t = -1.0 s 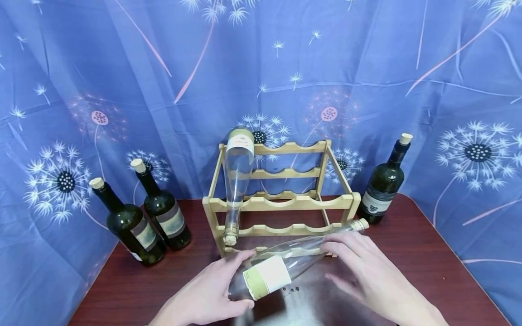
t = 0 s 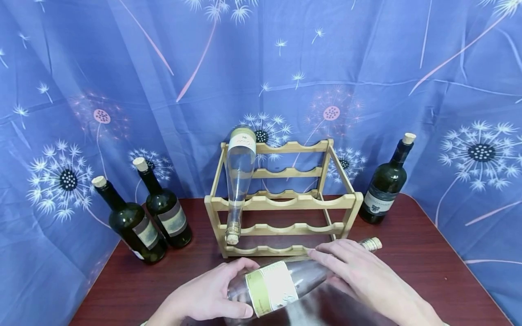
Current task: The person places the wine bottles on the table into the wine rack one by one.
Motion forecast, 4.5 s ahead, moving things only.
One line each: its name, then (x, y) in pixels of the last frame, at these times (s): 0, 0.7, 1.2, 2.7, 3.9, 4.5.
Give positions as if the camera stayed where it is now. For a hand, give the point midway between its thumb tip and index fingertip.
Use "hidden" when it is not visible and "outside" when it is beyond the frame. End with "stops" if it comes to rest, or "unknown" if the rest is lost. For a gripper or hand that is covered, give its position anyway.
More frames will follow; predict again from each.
clear glass wine bottle with green and white label: (299, 278) (301, 277) (309, 273) (330, 252) (308, 206) (305, 176)
left hand: (258, 289) (259, 283) (254, 269) (257, 269) (261, 271) (261, 272)
right hand: (319, 267) (321, 269) (332, 268) (359, 253) (338, 219) (332, 194)

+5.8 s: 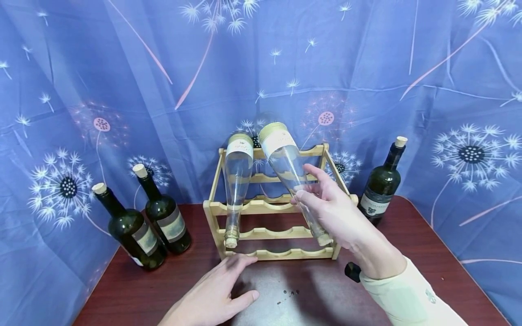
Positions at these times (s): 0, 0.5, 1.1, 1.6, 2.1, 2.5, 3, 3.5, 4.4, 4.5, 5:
clear glass wine bottle with green and white label: (289, 168) (282, 168) (274, 170) (273, 173) (276, 174) stops
right hand: (303, 177) (292, 172) (284, 174) (282, 177) (282, 182) (273, 186) (271, 189) (274, 194) stops

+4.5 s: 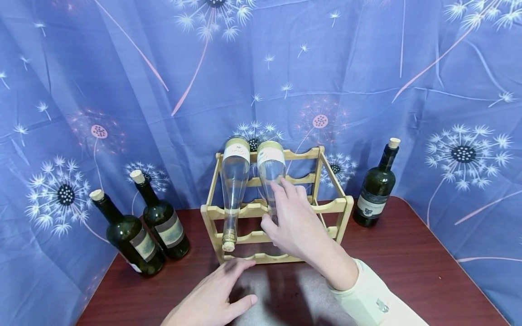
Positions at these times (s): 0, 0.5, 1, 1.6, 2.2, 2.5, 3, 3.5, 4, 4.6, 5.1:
right hand: (271, 197) (274, 198) (282, 202) (287, 210) (297, 216) (303, 224) (314, 231) (332, 222) (352, 210) (369, 195) (379, 189)

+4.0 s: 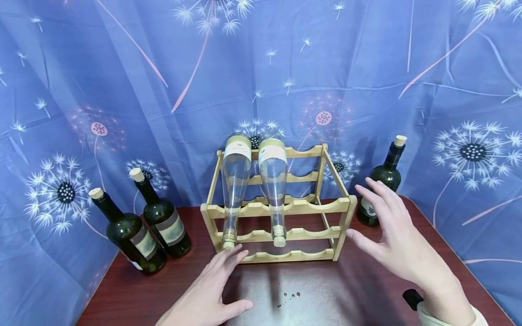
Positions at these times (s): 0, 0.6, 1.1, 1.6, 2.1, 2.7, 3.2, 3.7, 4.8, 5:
dark green wine bottle with blue-grey label: (384, 180) (384, 180) (384, 180) (384, 180) (384, 180) (381, 183) (381, 184) (385, 191) (387, 206) (389, 207)
right hand: (356, 210) (374, 195) (384, 189) (388, 186) (393, 184) (392, 183) (389, 184) (392, 188) (390, 203) (392, 203)

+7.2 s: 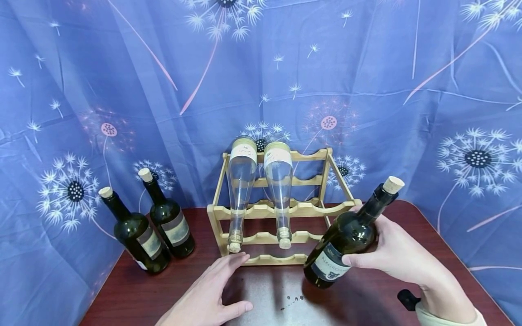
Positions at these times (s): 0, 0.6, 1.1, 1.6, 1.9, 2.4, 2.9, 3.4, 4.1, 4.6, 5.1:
dark green wine bottle with blue-grey label: (349, 237) (328, 246) (313, 252) (299, 260) (294, 263) (291, 267) (288, 268) (285, 268) (281, 269) (282, 272) (285, 275)
right hand: (350, 234) (329, 242) (316, 249) (304, 256) (299, 259) (293, 264) (293, 266) (295, 279) (329, 288) (317, 265) (312, 270)

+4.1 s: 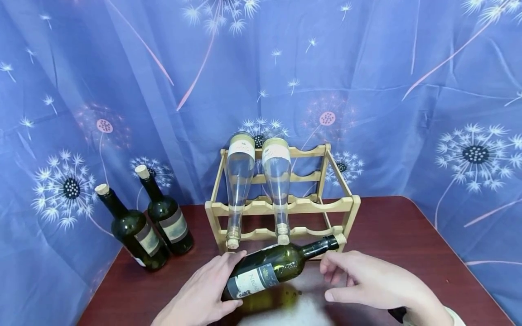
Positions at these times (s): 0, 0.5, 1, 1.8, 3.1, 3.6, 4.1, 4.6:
dark green wine bottle with blue-grey label: (280, 265) (280, 268) (283, 271) (285, 276) (300, 281) (322, 281) (345, 272) (379, 266)
left hand: (248, 277) (248, 278) (249, 280) (252, 284) (258, 289) (255, 284) stops
right hand: (327, 284) (315, 261) (310, 266) (307, 269) (320, 271) (342, 267) (366, 264) (400, 257)

